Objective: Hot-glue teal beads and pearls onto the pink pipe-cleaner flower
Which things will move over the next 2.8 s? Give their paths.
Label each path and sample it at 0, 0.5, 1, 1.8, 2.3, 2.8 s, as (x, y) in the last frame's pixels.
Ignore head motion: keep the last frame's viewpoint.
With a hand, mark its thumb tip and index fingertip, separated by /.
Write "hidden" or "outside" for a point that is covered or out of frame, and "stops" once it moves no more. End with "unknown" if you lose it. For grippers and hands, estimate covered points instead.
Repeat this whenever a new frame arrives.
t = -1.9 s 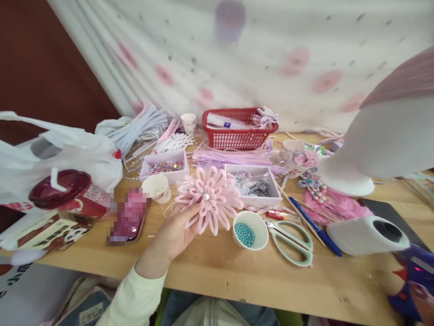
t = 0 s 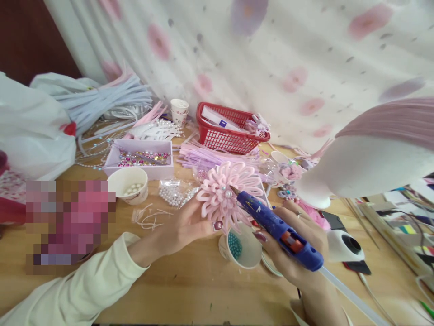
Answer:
pink pipe-cleaner flower: (229, 195) (229, 195) (222, 190) stops
blue hot glue gun: (279, 230) (294, 236) (343, 277) (328, 260) (309, 230) (344, 286)
white thread spool: (343, 245) (343, 245) (343, 245) (343, 245) (339, 229) (323, 230)
left hand: (219, 222)/(228, 200) (222, 228)/(227, 195) (217, 211)/(223, 191) (214, 208)/(221, 192) (215, 209)/(222, 189) (219, 210)/(220, 199)
right hand: (253, 225)/(265, 230) (267, 233)/(275, 233) (330, 264)/(312, 269) (316, 248)/(301, 252) (307, 226)/(298, 224) (325, 275)/(319, 275)

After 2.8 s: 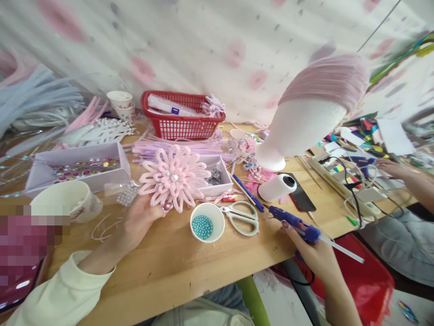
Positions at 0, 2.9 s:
pink pipe-cleaner flower: (174, 177) (160, 189)
left hand: (173, 199)/(176, 188) (148, 203)/(162, 202)
right hand: (282, 223)/(281, 223) (229, 224)/(220, 239)

